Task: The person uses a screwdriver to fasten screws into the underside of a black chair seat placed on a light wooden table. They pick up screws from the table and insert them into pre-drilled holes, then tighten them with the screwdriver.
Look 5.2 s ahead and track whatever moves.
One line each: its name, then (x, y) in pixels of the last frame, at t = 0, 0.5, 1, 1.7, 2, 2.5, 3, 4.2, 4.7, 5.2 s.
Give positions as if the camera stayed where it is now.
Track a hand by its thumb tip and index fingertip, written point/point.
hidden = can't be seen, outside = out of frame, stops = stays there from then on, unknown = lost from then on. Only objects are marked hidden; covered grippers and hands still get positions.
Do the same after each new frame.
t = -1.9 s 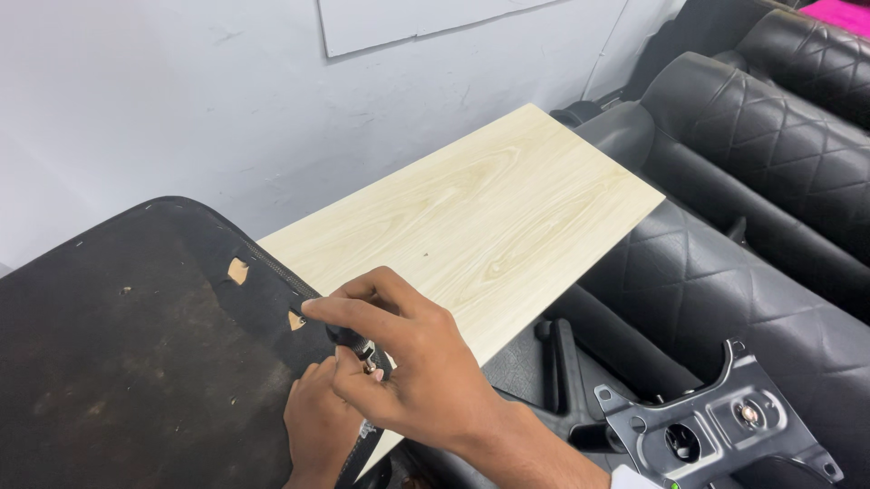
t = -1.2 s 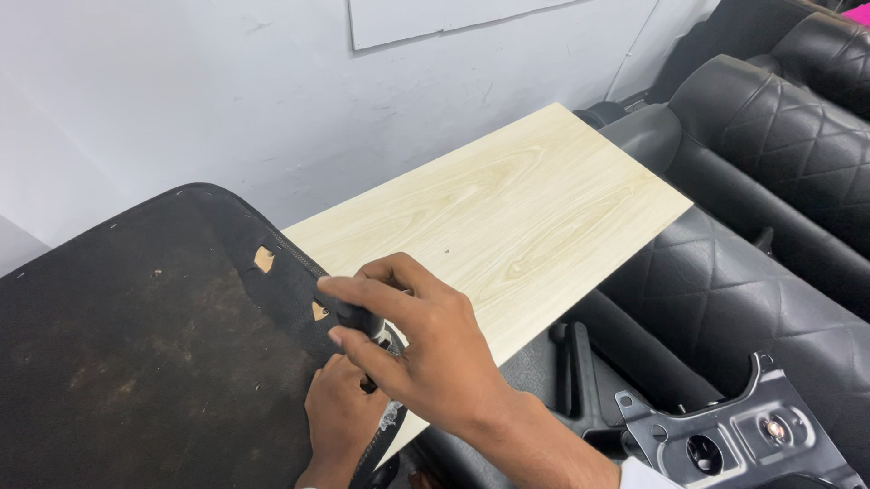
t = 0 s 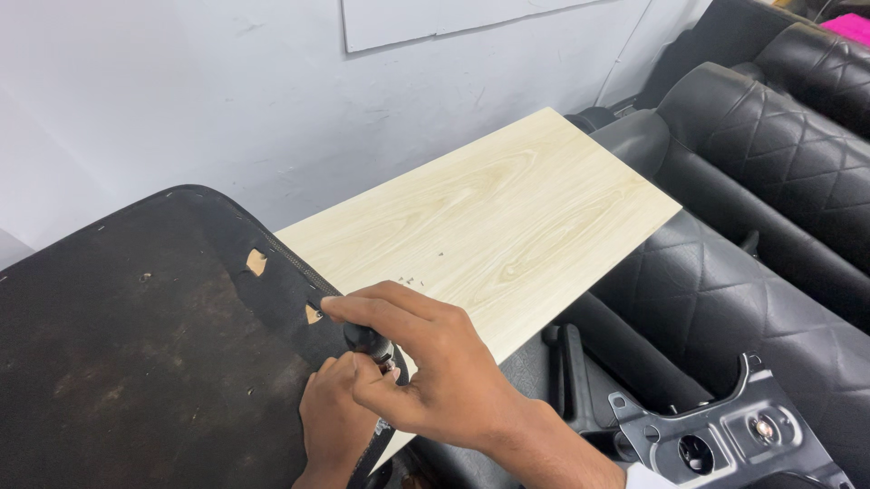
black-handled screwdriver: (372, 346) (365, 337) (365, 340) (372, 331) (360, 329) (358, 335) (368, 333) (359, 328) (362, 306) (360, 324)
left hand: (393, 375)/(373, 386) (386, 372)/(373, 374) (390, 369)/(373, 376) (389, 374)/(369, 381) (392, 375)/(376, 379) (383, 373)/(372, 374) (384, 376)/(379, 364) (382, 376)/(369, 379) (390, 376)/(370, 386) (391, 374)/(376, 383)
right hand: (349, 362)/(324, 306) (350, 353)/(324, 294) (355, 358)/(327, 299) (361, 344)/(335, 287) (340, 346)/(323, 292) (346, 351)/(321, 290) (346, 346)/(318, 289) (332, 346)/(326, 285) (341, 318)/(328, 265) (333, 343)/(322, 284)

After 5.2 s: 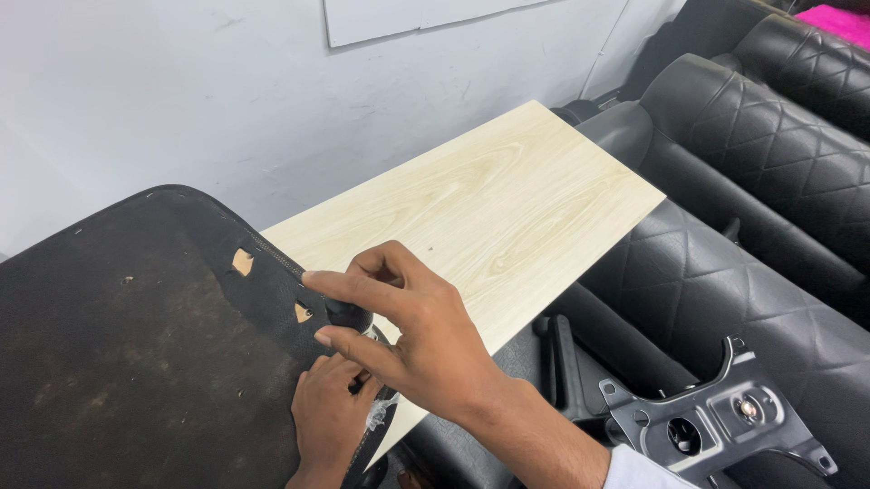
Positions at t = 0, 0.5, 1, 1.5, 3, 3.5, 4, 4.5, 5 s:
black-handled screwdriver: (353, 321) (349, 321) (345, 320) (360, 329) (323, 328) (312, 337) (309, 324) (308, 322) (328, 316)
right hand: (326, 341)/(313, 282) (327, 343)/(314, 289) (332, 335)/(307, 282) (348, 347)/(316, 287) (317, 335)/(276, 280) (308, 349)/(262, 311) (297, 322)/(267, 288) (296, 318)/(268, 289) (311, 326)/(284, 288)

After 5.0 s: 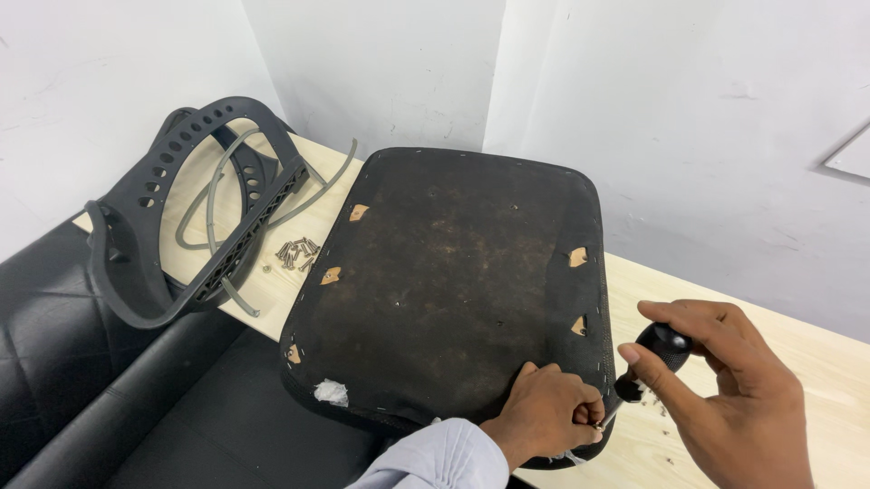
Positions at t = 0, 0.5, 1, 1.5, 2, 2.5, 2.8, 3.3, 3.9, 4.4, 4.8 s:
black-handled screwdriver: (650, 361) (657, 358) (652, 353) (655, 352) (654, 357) (632, 350) (656, 363) (634, 353) (658, 360) (653, 349) (629, 354)
left hand: (598, 443)/(591, 429) (597, 442)/(594, 432) (592, 443)/(581, 438) (592, 442)/(594, 429) (596, 441)/(589, 428) (589, 438)/(574, 426) (585, 433)/(576, 424) (590, 434)/(562, 423) (586, 430)/(582, 418) (579, 435)/(574, 423) (593, 440)/(565, 421)
right hand: (631, 354)/(641, 312) (646, 354)/(661, 305) (626, 346)/(653, 300) (629, 351)/(666, 302) (636, 354)/(665, 302) (605, 337)/(639, 300) (636, 354)/(657, 305) (607, 342)/(633, 308) (627, 340)/(660, 309) (630, 341)/(658, 299) (602, 350)/(632, 308)

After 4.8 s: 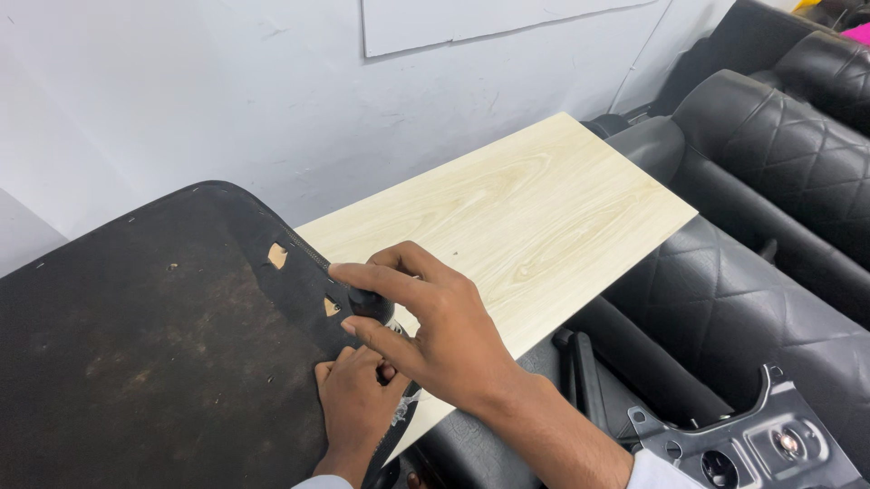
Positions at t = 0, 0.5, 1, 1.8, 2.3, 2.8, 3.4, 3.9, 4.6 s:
black-handled screwdriver: (374, 310) (372, 303) (376, 293) (384, 291) (380, 293) (365, 301) (377, 294) (372, 293) (370, 310)
left hand: (418, 366)/(392, 378) (412, 373)/(392, 384) (412, 373)/(397, 382) (410, 373)/(401, 369) (410, 368)/(399, 372) (415, 368)/(396, 380) (412, 365)/(403, 360) (415, 371)/(406, 368) (416, 369)/(395, 387)
right hand: (355, 328)/(342, 274) (356, 317)/(340, 259) (365, 307)/(349, 245) (368, 288)/(354, 245) (359, 299)/(355, 249) (352, 319)/(335, 259) (370, 297)/(350, 249) (359, 304)/(340, 257) (339, 331)/(331, 286)

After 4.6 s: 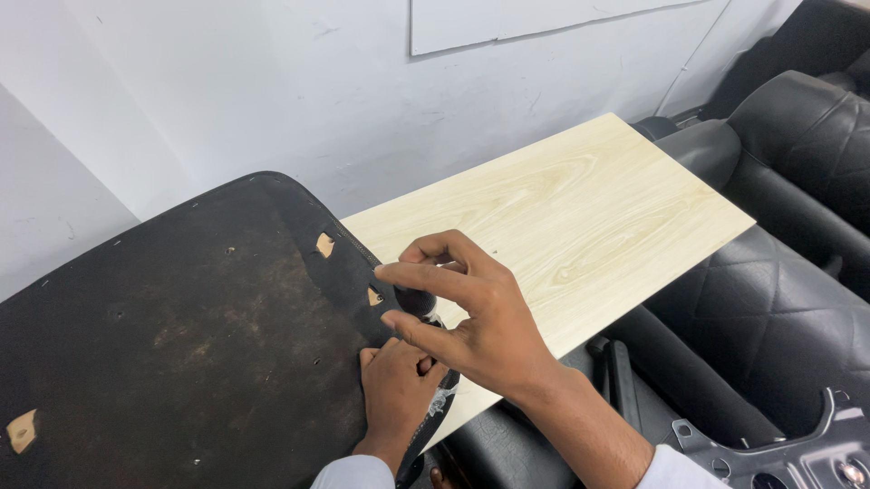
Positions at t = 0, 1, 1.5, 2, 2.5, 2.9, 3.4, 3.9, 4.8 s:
black-handled screwdriver: (419, 302) (421, 302) (432, 295) (424, 292) (418, 291) (411, 294) (412, 282) stops
left hand: (454, 362)/(433, 378) (452, 363)/(429, 381) (455, 369)/(447, 366) (453, 358)/(442, 355) (452, 355)/(441, 350) (451, 356)/(439, 356) stops
right hand: (389, 320)/(382, 276) (404, 319)/(386, 275) (410, 306)/(397, 250) (413, 299)/(400, 266) (416, 298)/(387, 256) (403, 303)/(373, 269) (406, 289)/(378, 252) (403, 286)/(380, 252) (415, 287)/(384, 256)

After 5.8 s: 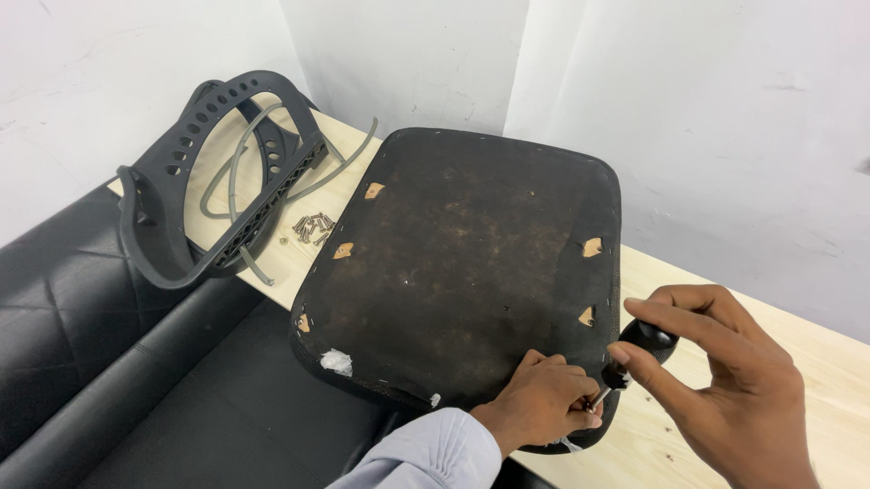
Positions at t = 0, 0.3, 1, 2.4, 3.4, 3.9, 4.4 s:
black-handled screwdriver: (636, 352) (634, 349) (650, 342) (661, 353) (647, 335) (650, 344) (654, 337)
right hand: (618, 352)/(626, 302) (628, 352)/(628, 309) (647, 343)/(659, 292) (648, 352)/(660, 300) (642, 334)/(646, 278) (629, 337)/(646, 286) (649, 339)/(667, 282)

